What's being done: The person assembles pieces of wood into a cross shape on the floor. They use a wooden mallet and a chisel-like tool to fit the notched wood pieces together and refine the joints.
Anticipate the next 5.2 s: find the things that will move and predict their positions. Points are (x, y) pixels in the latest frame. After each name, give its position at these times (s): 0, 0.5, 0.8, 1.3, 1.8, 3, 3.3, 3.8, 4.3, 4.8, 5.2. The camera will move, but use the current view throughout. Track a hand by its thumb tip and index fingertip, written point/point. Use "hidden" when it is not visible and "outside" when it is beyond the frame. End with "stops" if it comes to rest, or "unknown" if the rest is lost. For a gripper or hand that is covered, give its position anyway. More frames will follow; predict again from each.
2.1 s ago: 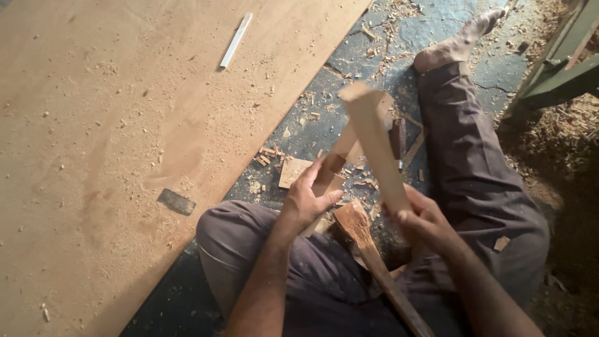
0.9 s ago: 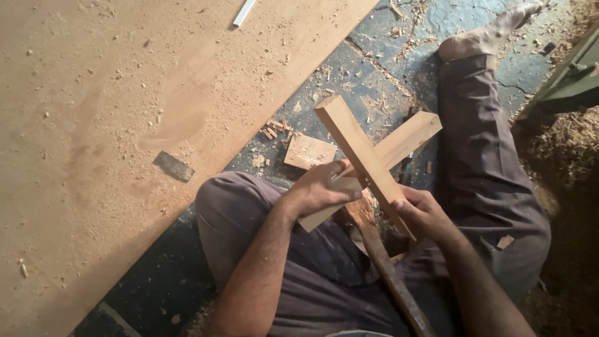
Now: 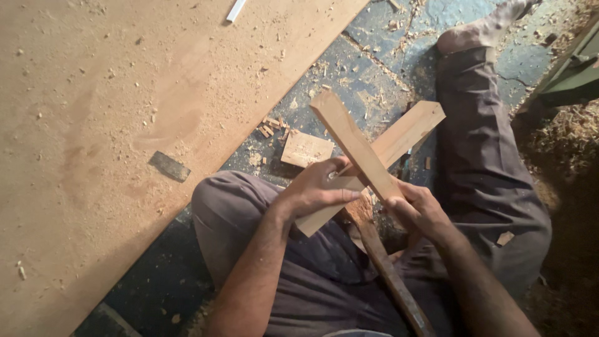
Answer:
notched wooden bar: (374, 167) (383, 162) (391, 161) (386, 166) (380, 165) (375, 153) (372, 156) (378, 162) (378, 166) stops
notched wooden bar: (363, 159) (363, 157) (348, 172) (343, 176) (356, 164) (371, 153) (365, 157) (365, 163) stops
left hand: (361, 199)/(358, 166) (360, 202)/(358, 170) (370, 204)/(369, 175) (368, 199)/(370, 164) (370, 206)/(369, 166) (359, 190)/(357, 161) (358, 193)/(356, 162) (360, 201)/(362, 168) (362, 203)/(365, 173) (360, 201)/(362, 173) (361, 202)/(360, 178)
right hand: (390, 198)/(380, 176) (392, 201)/(384, 175) (389, 213)/(395, 173) (388, 220)/(391, 182) (388, 209)/(391, 176) (401, 203)/(412, 174) (390, 201)/(413, 171) (389, 205)/(408, 176) (388, 207)/(405, 177) (389, 210)/(409, 182) (386, 210)/(407, 181)

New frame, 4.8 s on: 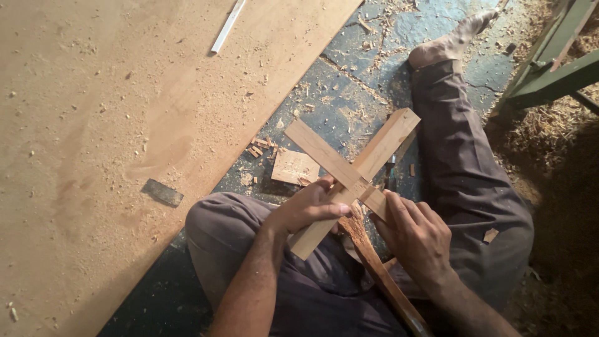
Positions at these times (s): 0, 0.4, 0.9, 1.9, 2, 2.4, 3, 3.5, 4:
notched wooden bar: (359, 178) (360, 178) (359, 177) (347, 165) (345, 164) (349, 168) (336, 153) (328, 150) (333, 157)
notched wooden bar: (351, 178) (351, 178) (351, 177) (353, 161) (351, 159) (342, 161) (444, 120) (398, 152) (362, 193)
left hand: (347, 212)/(348, 185) (348, 213)/(347, 189) (346, 213)/(348, 186) (347, 188)/(346, 163) (349, 186)/(348, 159) (354, 189)/(349, 161) (342, 179)/(337, 157) (334, 177)/(330, 153) (317, 192)/(324, 163)
right hand: (375, 218)/(391, 190) (373, 219)/(389, 189) (374, 219)/(391, 190) (436, 171)/(432, 153) (432, 169)/(417, 155) (423, 172)/(409, 164) (463, 209)/(429, 178) (414, 213)/(387, 194) (393, 232)/(388, 197)

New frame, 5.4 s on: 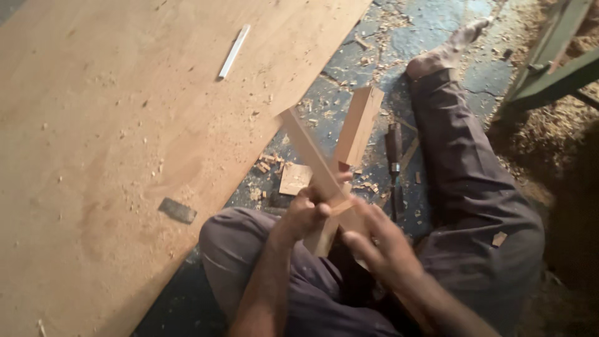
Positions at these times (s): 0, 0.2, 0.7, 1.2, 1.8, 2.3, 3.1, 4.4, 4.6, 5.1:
notched wooden bar: (344, 167) (350, 168) (367, 172) (418, 184) (381, 212) (385, 216) (393, 241) (314, 160) (317, 162) (326, 165)
notched wooden bar: (332, 192) (330, 202) (341, 207) (339, 188) (354, 191) (353, 193) (336, 209) (359, 133) stops
left hand: (324, 208)/(348, 179) (334, 201)/(347, 189) (350, 203)/(361, 184) (324, 187)/(337, 161) (331, 198)/(336, 195) (335, 203)/(341, 179) (340, 191)/(356, 175) (314, 167)/(293, 137) (315, 168)/(302, 141) (294, 171)/(278, 139)
right hand: (352, 236)/(352, 200) (357, 222)/(353, 199) (363, 197)/(356, 191) (427, 212)/(421, 203) (389, 238)/(396, 206) (392, 237)/(397, 209) (407, 255)/(411, 223) (340, 202)/(332, 180) (346, 200)/(342, 181) (361, 189)/(363, 167)

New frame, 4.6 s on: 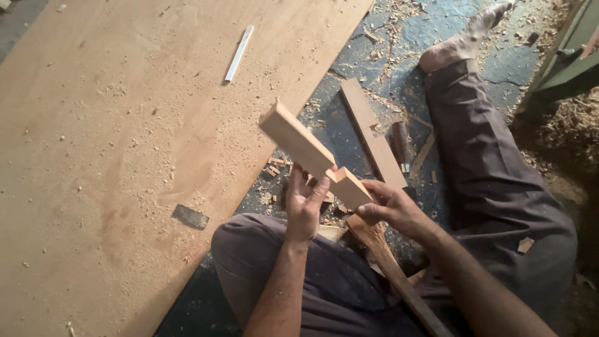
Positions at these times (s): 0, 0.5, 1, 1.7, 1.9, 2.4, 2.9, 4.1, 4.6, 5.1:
notched wooden bar: (328, 170) (336, 173) (306, 161) (319, 193) (321, 193) (317, 196) (316, 195) (318, 190) stops
wood-handled chisel: (405, 166) (405, 166) (405, 166) (425, 180) (425, 182) (425, 183) (382, 200) (282, 206) (289, 209) (293, 210)
left hand: (326, 179)/(311, 150) (304, 179)/(285, 150) (291, 185)/(287, 166) (316, 209)/(305, 207) (318, 212)/(311, 214) (309, 210)/(307, 212) (306, 209)/(307, 212) (281, 205)/(275, 213) (291, 205)/(286, 205) (298, 205)/(292, 204)
right hand: (360, 209)/(355, 187) (375, 195)/(377, 172) (335, 208)/(331, 191) (425, 196)/(448, 179) (422, 198)/(441, 188) (427, 212)/(423, 209) (394, 251)/(388, 236) (395, 296)/(400, 260) (394, 292)/(405, 260) (394, 292)/(403, 269)

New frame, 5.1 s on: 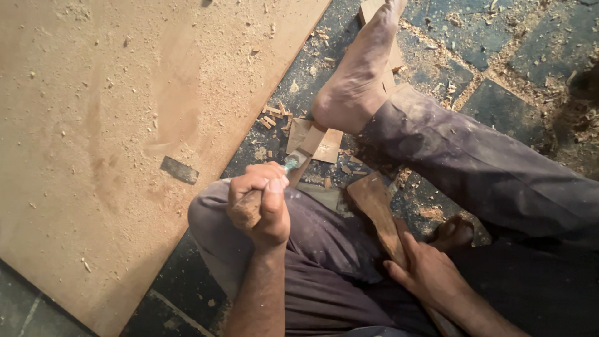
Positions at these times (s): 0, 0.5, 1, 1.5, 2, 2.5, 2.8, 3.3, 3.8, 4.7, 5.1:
wooden mallet: (393, 243) (410, 218) (320, 187) (273, 242) (272, 255) (278, 258) (307, 203) (340, 166) (391, 143) (325, 197) (328, 188)
wood-handled chisel: (273, 181) (273, 185) (282, 181) (290, 177) (291, 175) (281, 182) (291, 172) (245, 215) (271, 196) (283, 180) (276, 184)
left hand: (273, 183)/(264, 182) (274, 186)/(264, 186) (286, 185)/(278, 186) (285, 186)/(278, 186) (284, 183)/(276, 184) (281, 181)/(274, 180) (278, 181)/(273, 180) (267, 191)/(260, 189) (265, 192)/(259, 192) (277, 185)/(270, 182) (280, 175)/(273, 173)
right hand: (388, 267)/(403, 241) (422, 279)/(424, 204) (398, 253)/(370, 195) (370, 267)/(347, 267) (375, 276)/(354, 290) (375, 262)/(348, 309) (381, 240)/(329, 244) (390, 227)/(368, 180) (421, 239)/(443, 157) (376, 256)/(286, 240) (360, 240)/(291, 236)

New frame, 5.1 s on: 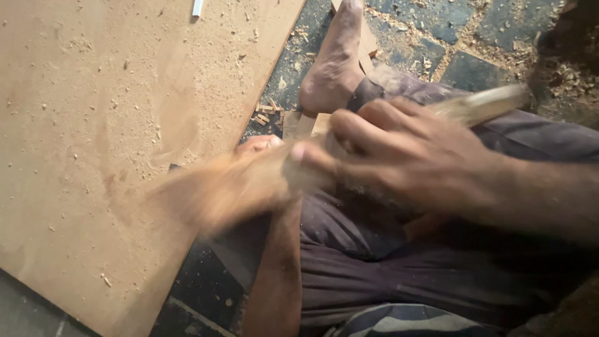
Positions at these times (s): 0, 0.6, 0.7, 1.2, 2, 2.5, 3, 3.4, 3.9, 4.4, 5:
wooden mallet: (323, 157) (345, 148) (390, 145) (428, 160) (405, 139) (330, 145) (323, 157) (356, 127) (315, 137) (310, 150) (352, 129)
wood-handled chisel: (275, 156) (266, 162) (265, 163) (266, 152) (272, 148) (267, 150) (263, 152) (259, 154) hidden hidden (274, 154)
left hand: (278, 151)/(272, 150) (273, 150)/(265, 149) (262, 163)/(256, 163) (263, 145)/(256, 147) (272, 140)/(265, 143) (276, 145)/(266, 139) (281, 148)/(268, 130) (249, 146)/(246, 156) (289, 140)/(283, 136) (293, 135)/(286, 127) (267, 150)/(263, 148)
right hand: (348, 174)/(283, 158) (377, 187)/(355, 131) (397, 190)/(398, 142) (428, 196)/(421, 159) (422, 183)/(421, 139) (378, 185)/(366, 116) (373, 194)/(356, 128) (412, 199)/(413, 116) (405, 227)/(407, 123) (390, 203)/(374, 120) (410, 194)/(409, 117)

